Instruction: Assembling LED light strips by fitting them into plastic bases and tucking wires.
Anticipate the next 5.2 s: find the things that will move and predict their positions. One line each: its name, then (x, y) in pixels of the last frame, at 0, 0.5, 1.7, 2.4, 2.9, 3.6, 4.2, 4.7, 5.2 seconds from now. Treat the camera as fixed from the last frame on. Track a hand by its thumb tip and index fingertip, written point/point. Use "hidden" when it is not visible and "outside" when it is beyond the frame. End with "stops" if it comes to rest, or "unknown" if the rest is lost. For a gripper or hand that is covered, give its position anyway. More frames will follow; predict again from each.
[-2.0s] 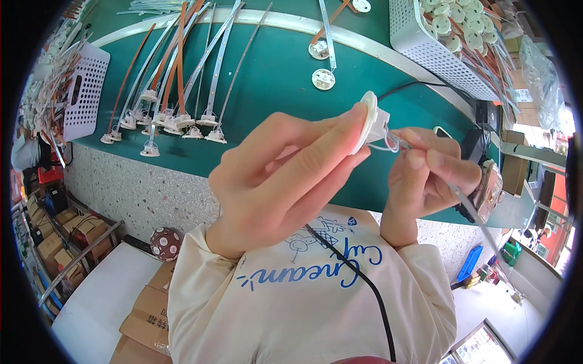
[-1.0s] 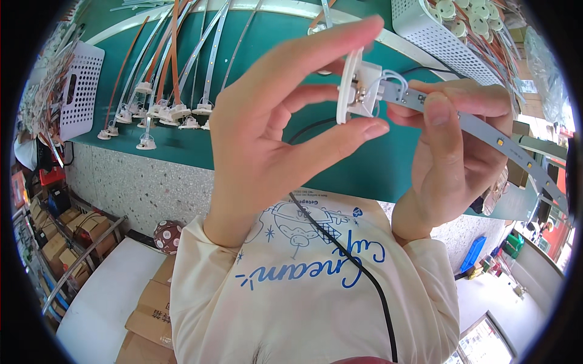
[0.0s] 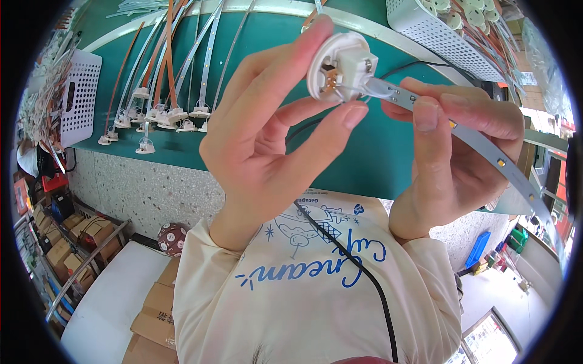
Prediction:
LED strip with round white base: (466, 135) (454, 135) (424, 67) (190, 47) (201, 47) stops
LED strip with round white base: (314, 13) (314, 13) (314, 13) (314, 13) outside (250, 42) (248, 102) (256, 115) (310, 137)
left hand: (349, 114)/(312, 26) (336, 112)/(309, 44) (334, 165)/(364, 153) (255, 143)/(272, 124) (307, 90)/(294, 61) (302, 107)/(282, 55) (283, 112)/(259, 81) (271, 116)/(250, 73) (302, 125)/(268, 63)
right hand: (427, 109)/(451, 98) (411, 110)/(437, 100) (395, 50)/(403, 47) (230, 47)/(241, 29) (322, 47)/(323, 39) (361, 72)/(366, 58) (364, 102)/(373, 72) (359, 111)/(379, 86) (366, 144)/(392, 119)

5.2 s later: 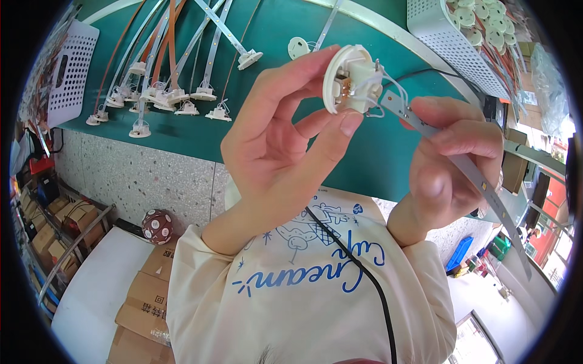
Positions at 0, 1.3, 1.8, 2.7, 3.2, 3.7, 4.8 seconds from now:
LED strip with round white base: (460, 161) (472, 127) (466, 119) (255, 16) (205, 29) stops
LED strip with round white base: (328, 24) (328, 24) (328, 24) (328, 24) outside (445, 62) (473, 120)
left hand: (347, 121)/(320, 45) (347, 112)/(348, 79) (346, 106)/(348, 69) (233, 94)/(213, 65) (284, 82)/(263, 52) (319, 92)/(302, 44) (341, 116)/(315, 61)
right hand: (422, 155)/(445, 134) (424, 102)/(448, 98) (419, 95)/(431, 88) (306, 57)/(301, 35) (317, 41)/(323, 25) (396, 62)/(388, 50) (415, 95)/(428, 81)

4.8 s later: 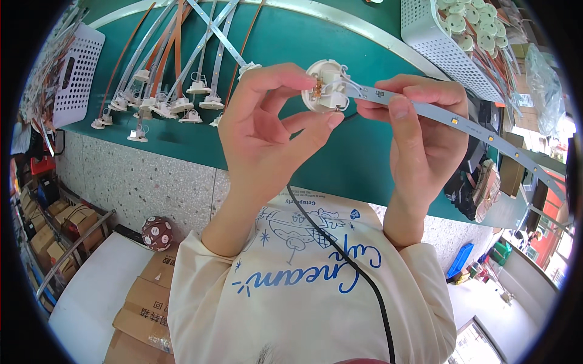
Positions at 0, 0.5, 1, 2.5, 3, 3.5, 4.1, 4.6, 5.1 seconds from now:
LED strip with round white base: (445, 116) (441, 127) (445, 134) (175, 33) stops
LED strip with round white base: hidden hidden hidden outside (478, 42) (491, 107) (488, 165) (483, 159) (480, 159)
left hand: (332, 123)/(307, 73) (333, 124)/(309, 62) (332, 131)/(317, 84) (173, 99)/(147, 86) (305, 87)/(289, 44) (387, 103)/(388, 72) (389, 119)/(381, 87) (390, 107)/(375, 59) (401, 129)/(401, 77)
right hand: (399, 100)/(411, 86) (393, 108)/(420, 97) (399, 112)/(429, 105) (358, 3)/outside (413, 44)/(396, 40) (459, 97)/(437, 72) (458, 134)/(476, 130) (463, 139)/(481, 126) (475, 150)/(475, 127)

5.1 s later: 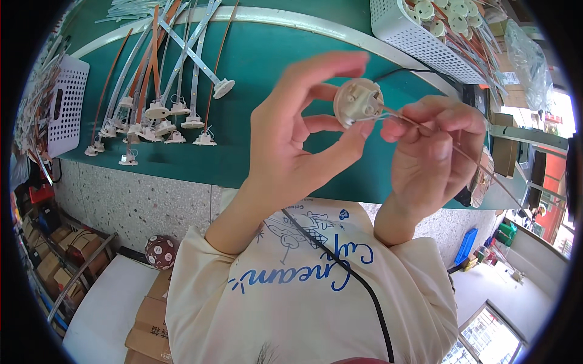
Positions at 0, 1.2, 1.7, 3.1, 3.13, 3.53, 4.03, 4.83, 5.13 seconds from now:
LED strip with round white base: (453, 146) (451, 168) (455, 178) (447, 166) (450, 163) (456, 133) (460, 148) (445, 178) (444, 174)
left hand: (366, 127)/(356, 74) (364, 144)/(363, 110) (373, 154)/(365, 93) (356, 144)/(351, 83) (356, 145)/(352, 84) (350, 139)/(354, 87) (345, 129)/(348, 95) (338, 133)/(340, 109) (340, 128)/(331, 85)
right hand: (444, 137)/(443, 113) (438, 158)/(450, 135) (441, 165)/(450, 147) (406, 135)/(435, 139) (406, 134)/(435, 137) (413, 111)/(432, 106) (406, 114)/(432, 116) (393, 134)/(423, 137) (391, 137)/(424, 140)

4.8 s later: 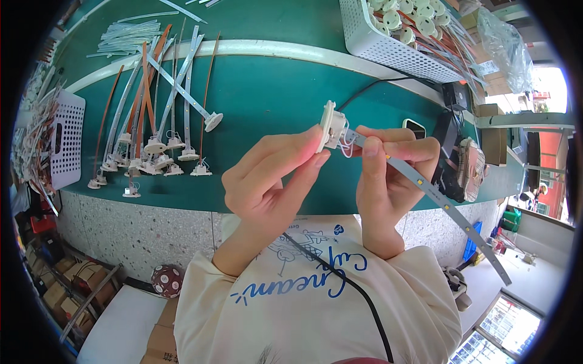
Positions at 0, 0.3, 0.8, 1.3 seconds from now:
LED strip with round white base: (417, 179) (414, 176) (409, 164) (241, 73)
left hand: (315, 154)/(312, 133) (315, 150)/(300, 115) (303, 151)/(294, 126) (213, 170)/(183, 142)
right hand: (363, 148)/(391, 146) (361, 152)/(390, 149) (352, 146)/(376, 141) (267, 129)/(262, 105)

